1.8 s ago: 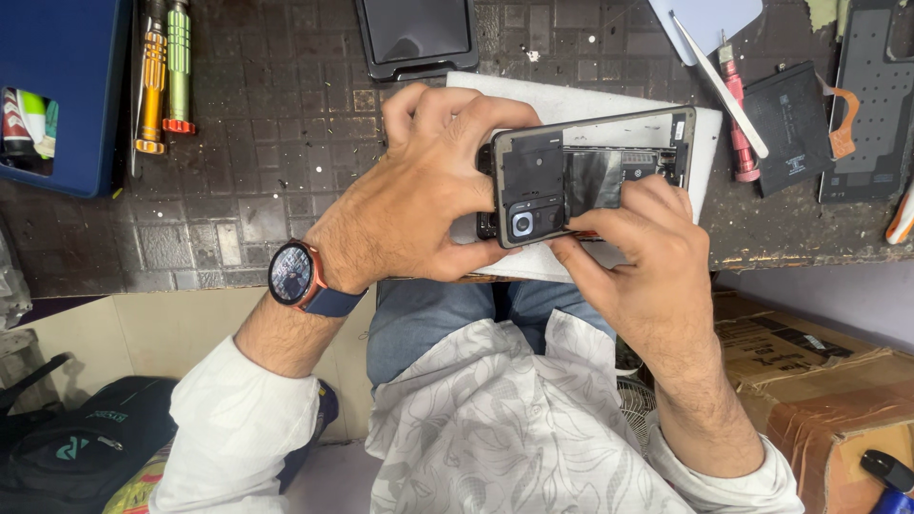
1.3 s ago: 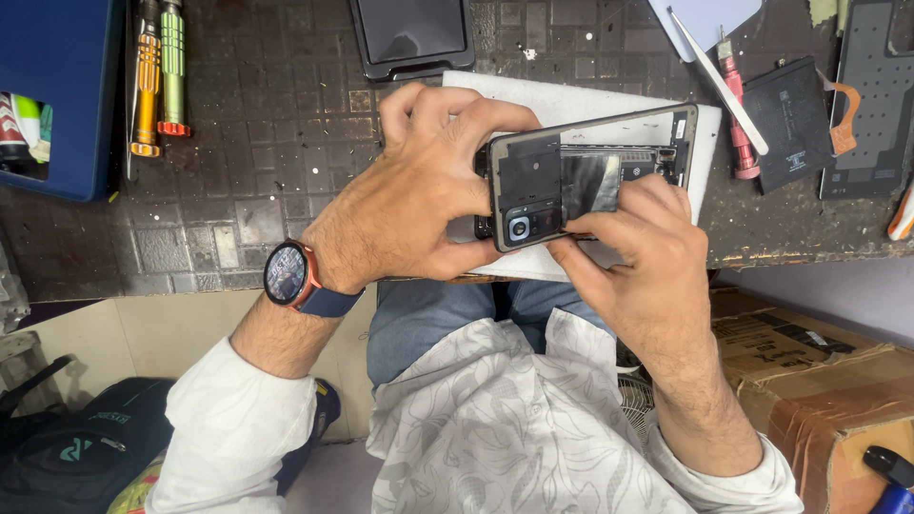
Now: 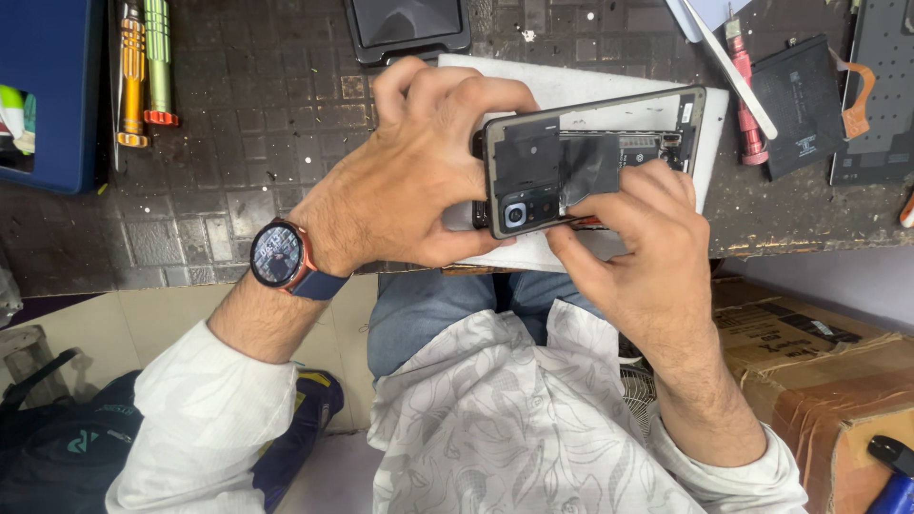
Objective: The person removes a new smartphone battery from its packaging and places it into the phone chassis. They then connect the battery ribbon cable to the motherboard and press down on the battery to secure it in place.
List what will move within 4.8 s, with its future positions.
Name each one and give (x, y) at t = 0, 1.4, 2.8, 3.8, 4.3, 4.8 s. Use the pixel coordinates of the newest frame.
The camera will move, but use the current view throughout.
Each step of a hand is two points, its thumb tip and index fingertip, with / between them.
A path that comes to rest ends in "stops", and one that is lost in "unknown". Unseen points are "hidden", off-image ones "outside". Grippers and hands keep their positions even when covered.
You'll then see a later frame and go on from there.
gray phone frame with camera cover: (591, 160) (593, 168) (606, 171) (604, 171) (618, 181) (616, 174)
left hand: (505, 239)/(516, 194) (503, 244)/(524, 212) (488, 241)/(519, 191) (481, 237)/(503, 215) (474, 235)/(492, 218) (480, 233)/(502, 208)

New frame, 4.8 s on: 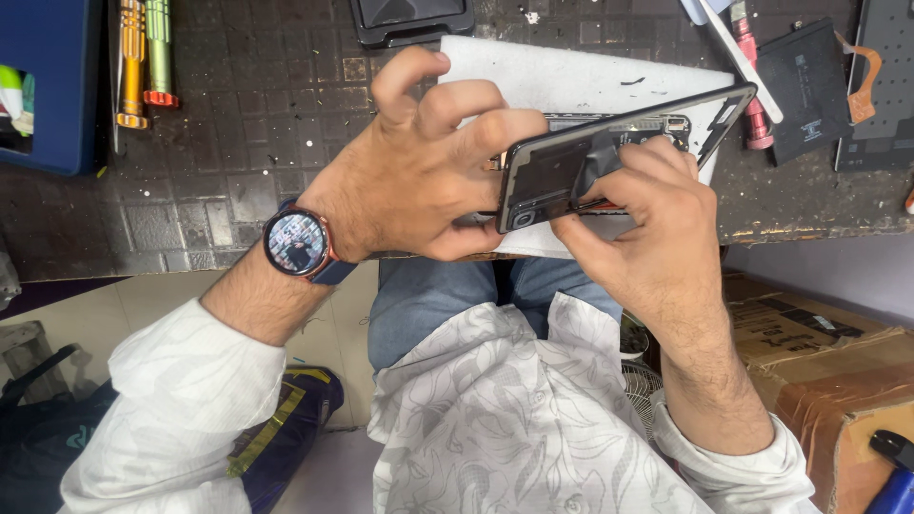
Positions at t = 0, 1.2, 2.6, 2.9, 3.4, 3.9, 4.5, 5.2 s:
gray phone frame with camera cover: (620, 157) (610, 152) (608, 144) (607, 147) (613, 152) (613, 147) (593, 149) (604, 144)
left hand: (481, 218)/(503, 192) (489, 220)/(508, 199) (513, 237)/(532, 173) (502, 229)/(516, 205) (485, 222)/(508, 201) (488, 212)/(507, 185) (494, 223)/(503, 193) (505, 226)/(519, 190)
right hand: (560, 211)/(586, 202) (561, 218)/(587, 203) (565, 214)/(584, 199) (567, 213)/(591, 206) (564, 212)/(574, 193) (563, 210)/(573, 188) (562, 220)/(592, 195) (572, 213)/(597, 201)

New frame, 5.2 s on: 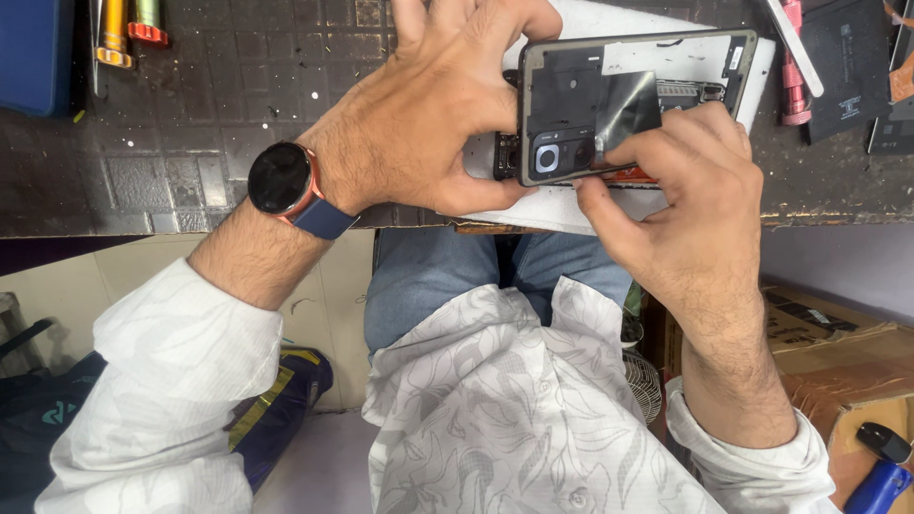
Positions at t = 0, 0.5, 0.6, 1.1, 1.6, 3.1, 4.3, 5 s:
gray phone frame with camera cover: (633, 107) (632, 108) (630, 109) (636, 113) (641, 110) (610, 111) stops
left hand: (522, 193)/(539, 153) (523, 199)/(536, 150) (522, 197)/(538, 151) (520, 193)/(529, 162) (516, 183)/(546, 145) (541, 199)/(534, 186) (531, 227)/(548, 168) (529, 214)/(538, 178)
right hand: (593, 183)/(620, 170) (594, 179)/(622, 176) (590, 177)/(619, 177) (590, 178)/(618, 174) (592, 179)/(622, 178) (580, 182)/(595, 165) (577, 183)/(591, 161) (579, 185)/(598, 168)

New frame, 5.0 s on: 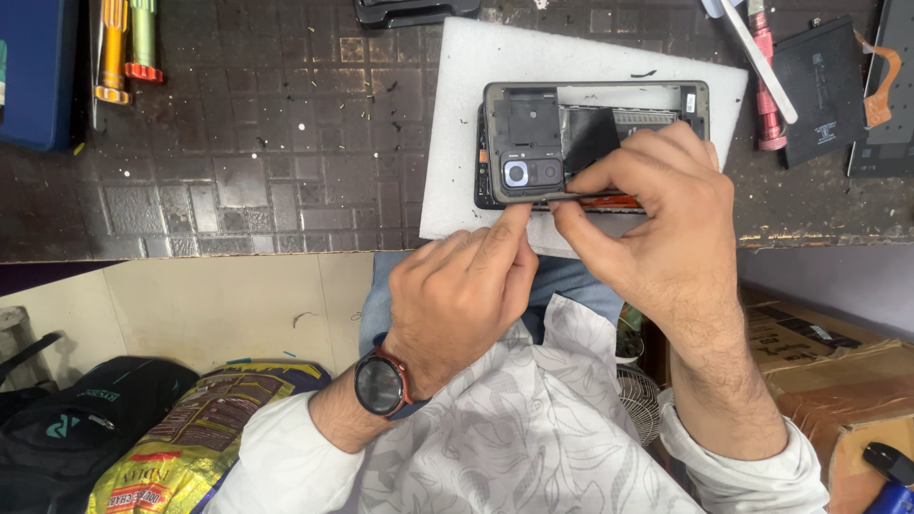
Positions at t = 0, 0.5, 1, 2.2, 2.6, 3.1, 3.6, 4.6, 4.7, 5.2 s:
left hand: (517, 235)/(525, 202) (523, 245)/(537, 200) (529, 242)/(532, 189) (505, 230)/(516, 192) (519, 235)/(525, 191) (519, 243)/(539, 192) (509, 251)/(531, 187) (527, 244)/(534, 186) (525, 242)/(533, 184) (541, 248)/(543, 183)
right hand: (565, 206)/(583, 190) (567, 205)/(582, 189) (565, 207)/(580, 188) (566, 206)/(586, 187) (567, 206)/(586, 187) (568, 206)/(585, 187) (566, 205)/(581, 185) (581, 214)/(584, 164) (584, 210)/(587, 162) (591, 212)/(589, 164)

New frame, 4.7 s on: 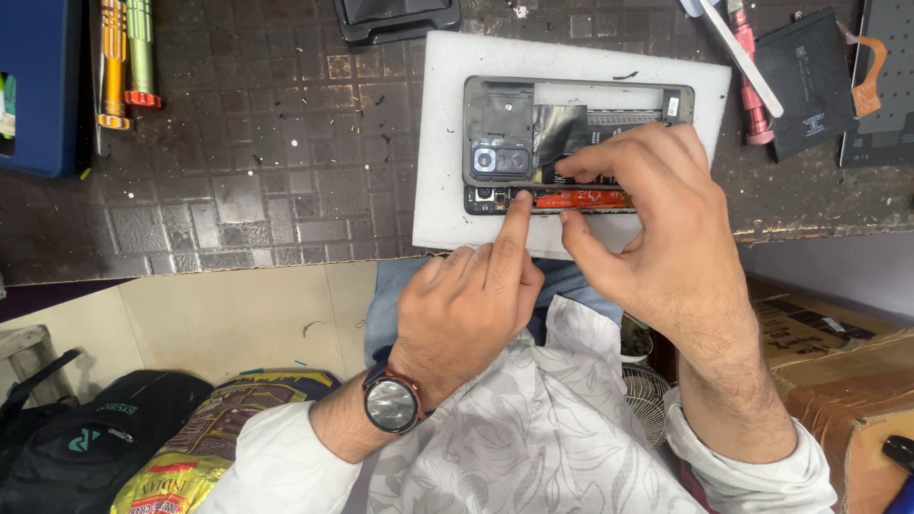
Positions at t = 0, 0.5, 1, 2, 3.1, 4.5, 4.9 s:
left hand: (516, 248)/(519, 191) (532, 253)/(529, 190) (527, 255)/(531, 195) (539, 262)/(528, 195) (553, 269)/(527, 193) (542, 271)/(529, 196) (546, 278)/(529, 198)
right hand: (572, 215)/(571, 168) (578, 217)/(573, 170) (618, 203)/(623, 151) (622, 197)/(656, 82) (607, 198)/(627, 60) (885, 41)/outside outside

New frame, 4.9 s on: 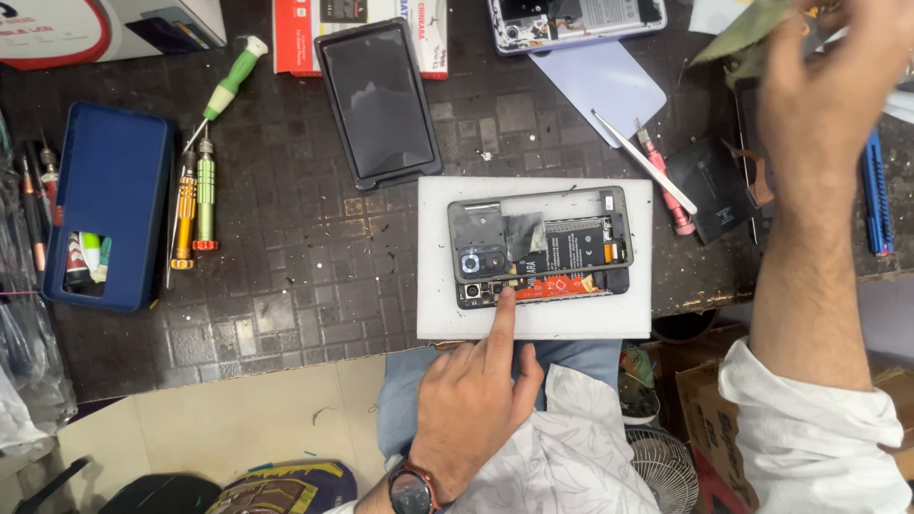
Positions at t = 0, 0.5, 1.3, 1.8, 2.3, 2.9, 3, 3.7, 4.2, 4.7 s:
gray phone frame with camera cover: (540, 236) (540, 236) (540, 236) (540, 236) (543, 230) (540, 234) (541, 235) (545, 258) stops
green cleaning cloth: (748, 37) (588, 251) (511, 278) (713, 157) stops
left hand: (526, 349)/(503, 287) (531, 352)/(509, 293) (485, 351)/(474, 326) (448, 326)/(431, 307) (475, 281)/(474, 198) (474, 277)/(470, 180) (476, 281)/(472, 181) (491, 321)/(486, 202) (489, 323)/(484, 224) (497, 312)/(489, 220)
right hand: (781, 51)/(791, 33) (596, 251)/(587, 233) (519, 297)/(505, 285) (698, 199)/(705, 165) (580, 282)/(571, 172) (579, 284)/(591, 183) (577, 286)/(591, 186) (582, 304)/(586, 225) (583, 308)/(578, 220) (561, 297)/(560, 211)

